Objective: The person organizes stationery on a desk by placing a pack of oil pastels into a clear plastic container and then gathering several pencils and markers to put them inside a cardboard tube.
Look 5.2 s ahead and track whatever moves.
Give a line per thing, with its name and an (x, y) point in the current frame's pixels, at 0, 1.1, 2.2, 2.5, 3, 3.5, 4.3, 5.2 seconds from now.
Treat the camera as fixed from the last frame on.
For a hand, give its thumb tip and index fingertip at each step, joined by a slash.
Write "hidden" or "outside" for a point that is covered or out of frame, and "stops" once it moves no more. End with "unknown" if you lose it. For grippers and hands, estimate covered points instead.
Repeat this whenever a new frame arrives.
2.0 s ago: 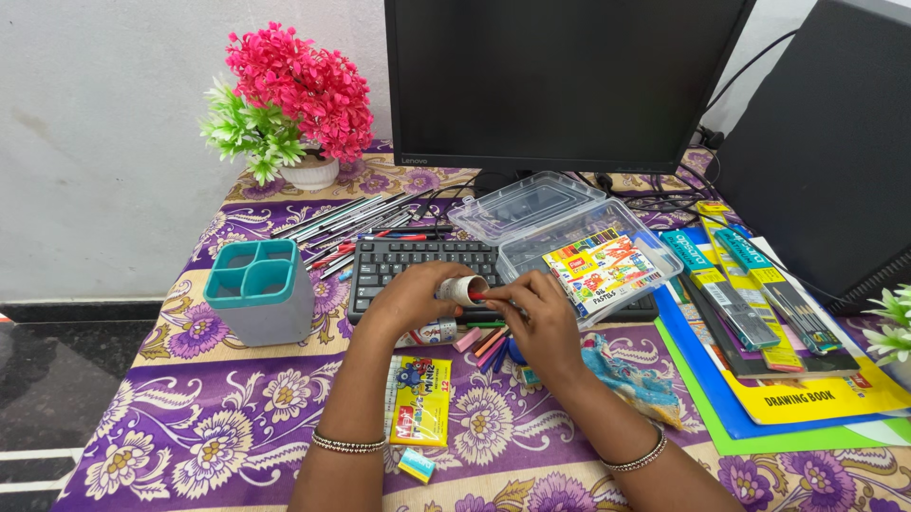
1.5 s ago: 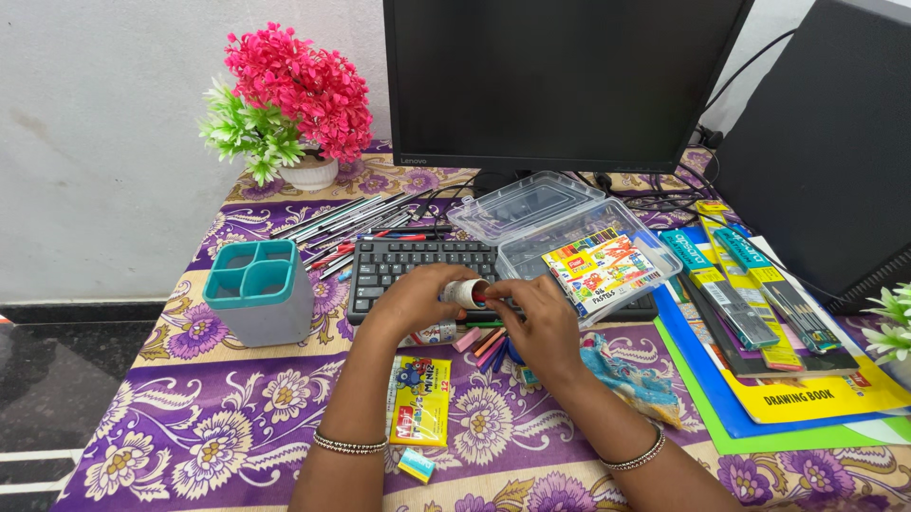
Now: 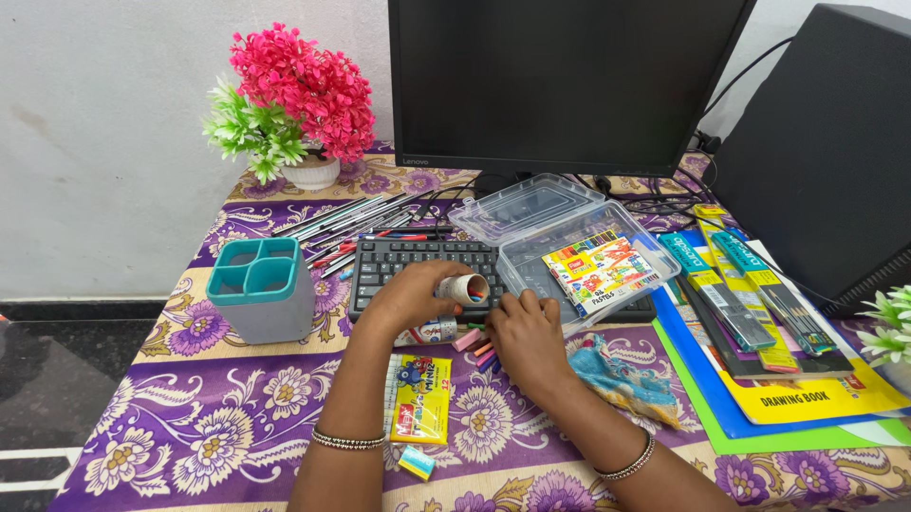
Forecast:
green colored pencil: (480, 326) (485, 289) hidden hidden hidden hidden hidden hidden
brown colored pencil: (478, 343) (478, 343) (480, 347) (483, 348) (492, 289) (488, 295) hidden hidden
peach colored pencil: (483, 348) (483, 348) (483, 348) (483, 348) (483, 348) (483, 348) (485, 324) (498, 291)
right hand: (489, 329)/(494, 324) (504, 299)/(496, 284) (494, 350)/(494, 340) (492, 351)/(496, 340) (514, 293)/(504, 281) (498, 306)/(496, 297) (487, 328)/(486, 319) (505, 301)/(504, 294)

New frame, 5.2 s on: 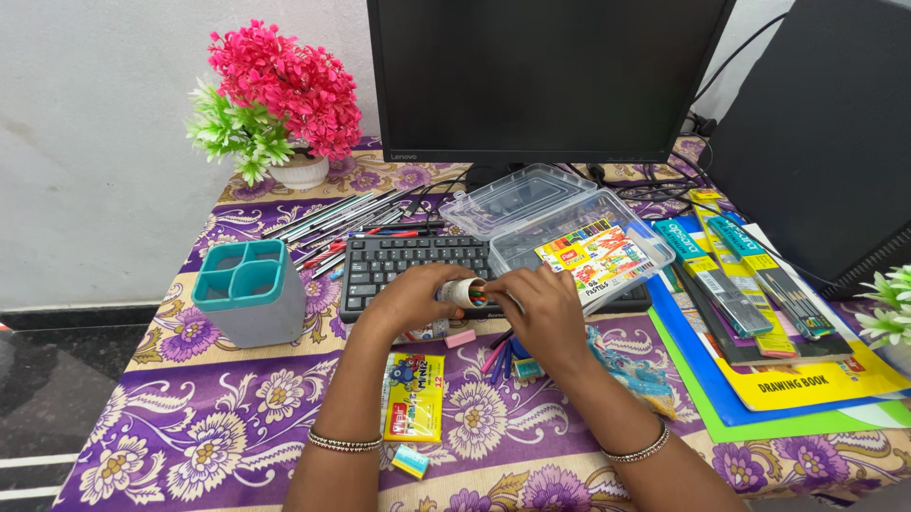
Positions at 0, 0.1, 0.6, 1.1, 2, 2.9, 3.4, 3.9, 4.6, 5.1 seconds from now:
orange-red colored pencil: (501, 338) (501, 338) (497, 341) (487, 329) (485, 290) (485, 293) hidden hidden hidden hidden
pink colored pencil: (492, 357) (492, 357) (492, 357) (492, 357) (492, 357) (492, 357) (486, 365) (480, 305) (484, 287) (481, 290)
right hand: (494, 296)/(492, 290) (497, 295)/(489, 285) (510, 334)/(500, 337) (498, 323)/(488, 318) (497, 291)/(503, 279) (494, 297)/(495, 290) (494, 363)/(491, 361) (491, 306)/(489, 300) (503, 288)/(504, 282) (499, 302)/(492, 297)

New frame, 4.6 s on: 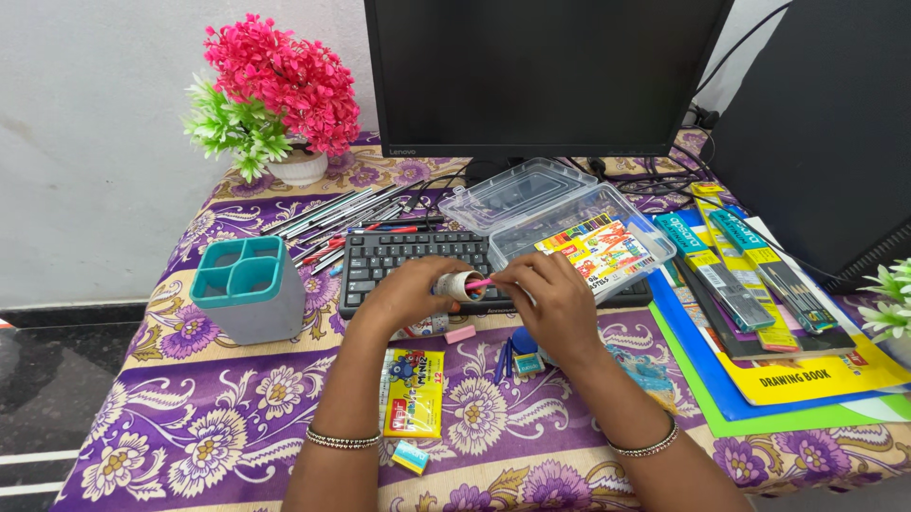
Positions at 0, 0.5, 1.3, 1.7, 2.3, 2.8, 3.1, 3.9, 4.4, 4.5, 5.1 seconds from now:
purple colored pencil: (500, 363) (500, 363) (485, 325) (477, 306) (484, 278) (486, 287) (485, 289) hidden hidden hidden hidden
blue colored pencil: (508, 358) (508, 358) (508, 358) (508, 358) (508, 358) (508, 358) (508, 358) (481, 343) (479, 342) (480, 350) (476, 295)
right hand: (501, 284)/(502, 278) (497, 298)/(490, 293) (486, 365)/(486, 364) (492, 306)/(495, 296) (505, 285)/(496, 273) (498, 292)/(501, 285) (501, 292)/(495, 285) (492, 345)/(490, 336) (493, 335)/(492, 334) (491, 341)/(489, 339) (497, 299)/(492, 289)

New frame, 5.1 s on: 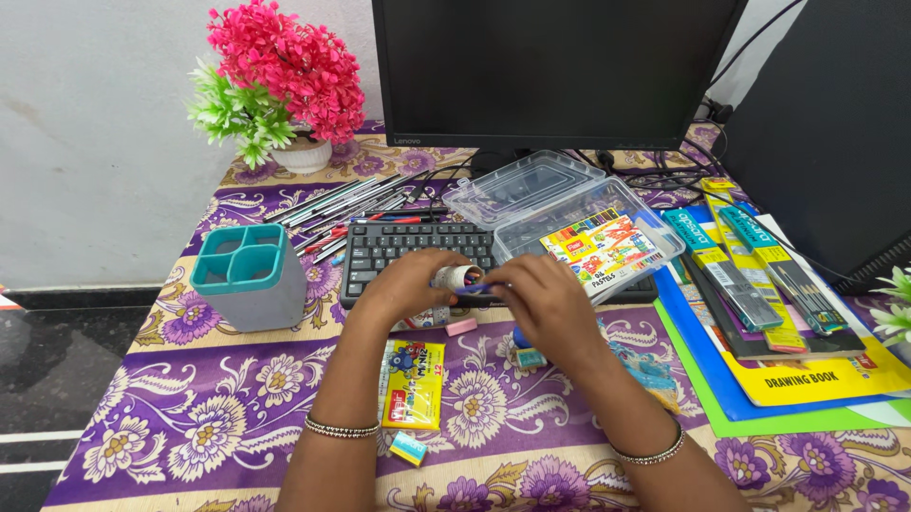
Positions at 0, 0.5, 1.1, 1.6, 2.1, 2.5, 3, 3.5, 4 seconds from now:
white cardboard pencil tube: (457, 279) (464, 283) (465, 283) (457, 258) (461, 268) (455, 264) (467, 271) (471, 272) (477, 274)
pink eraser: (461, 326) (461, 326) (461, 326) (459, 327) (456, 328) (459, 326) (497, 270) stops
left hand: (456, 302)/(469, 261) (461, 309)/(478, 272) (466, 310)/(480, 271) (462, 283)/(467, 243) (459, 287)/(474, 252) (455, 286)/(467, 247) (471, 297)/(482, 257) (476, 300)/(486, 259) (484, 299)/(493, 256)
right hand: (497, 293)/(493, 282) (501, 285)/(495, 273) (491, 289)/(490, 281) (459, 349)/(451, 342) (461, 345)/(453, 323) (470, 340)/(456, 316) (502, 281)/(509, 258) (501, 285)/(507, 266) (503, 278)/(498, 261)

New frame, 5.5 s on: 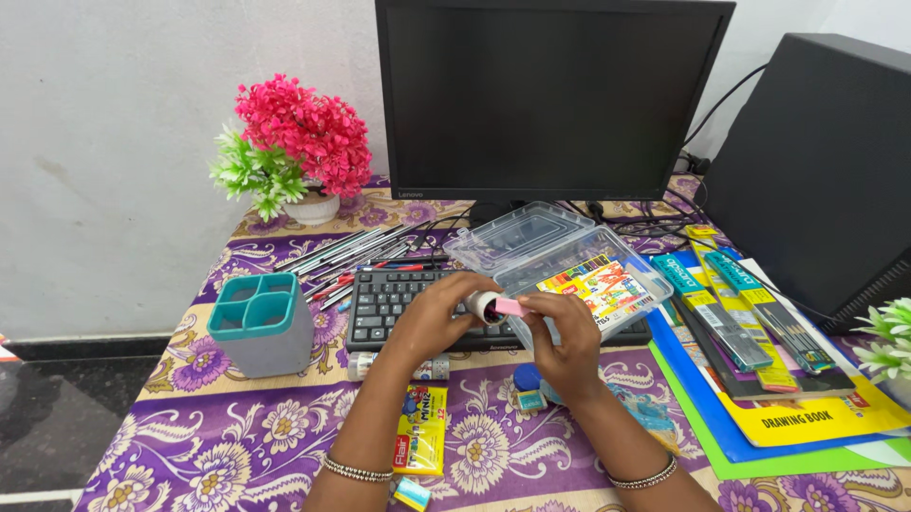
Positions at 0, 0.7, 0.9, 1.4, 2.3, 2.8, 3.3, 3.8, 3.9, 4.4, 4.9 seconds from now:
white cardboard pencil tube: (481, 304) (483, 300) (482, 301) (482, 304) (494, 309) (490, 297) stops
left hand: (481, 326)/(492, 290) (485, 320)/(493, 283) (486, 321)/(493, 284) (483, 323)/(495, 287) (487, 320)/(506, 290) (496, 318)/(498, 281) (492, 316)/(492, 280) (495, 316)/(496, 281) (493, 317)/(497, 281) (501, 319)/(508, 284) (501, 318)/(503, 278)
right hand: (526, 311)/(526, 299) (520, 314)/(516, 305) (524, 316)/(514, 308) (503, 324)/(497, 309) (507, 316)/(505, 297) (513, 314)/(512, 294) (516, 309)/(528, 293) (520, 308)/(530, 290) (521, 307)/(530, 291) (512, 313)/(526, 301) (507, 314)/(508, 297)

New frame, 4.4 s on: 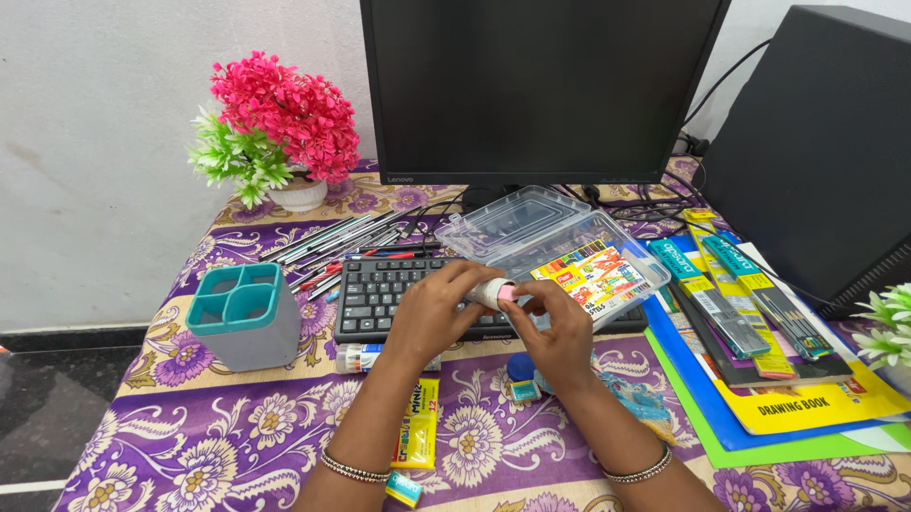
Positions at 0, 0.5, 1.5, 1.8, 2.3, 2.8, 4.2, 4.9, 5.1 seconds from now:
white cardboard pencil tube: (490, 292) (485, 288) (477, 281) (473, 286) (473, 306) (479, 314) (478, 352) stops
pink eraser: (507, 292) (496, 290) (476, 287) (475, 294) (473, 305) (477, 312) hidden hidden hidden
blue round tube cap: (520, 366) (520, 366) (520, 366) (520, 366) (516, 367) (519, 365) (495, 296) (507, 293) (502, 286)
blue and yellow patterned cloth: (635, 401) (635, 401) (635, 401) (635, 401) (635, 401) (635, 401) (553, 384) (540, 333) (526, 337)
left hand: (493, 310)/(499, 274) (492, 309)/(494, 267) (478, 299)/(481, 261) (484, 310)/(472, 271) (469, 325)/(482, 289) (480, 344)/(480, 306) (500, 325)/(499, 283) (507, 317)/(506, 278) (502, 306)/(502, 274)
right hand: (504, 304)/(519, 292) (499, 305)/(499, 288) (504, 305)/(494, 290) (512, 308)/(505, 299) (536, 376)/(503, 358) (532, 370)/(513, 356) (572, 400)/(561, 388) (544, 286)/(556, 266) (512, 303)/(515, 280)

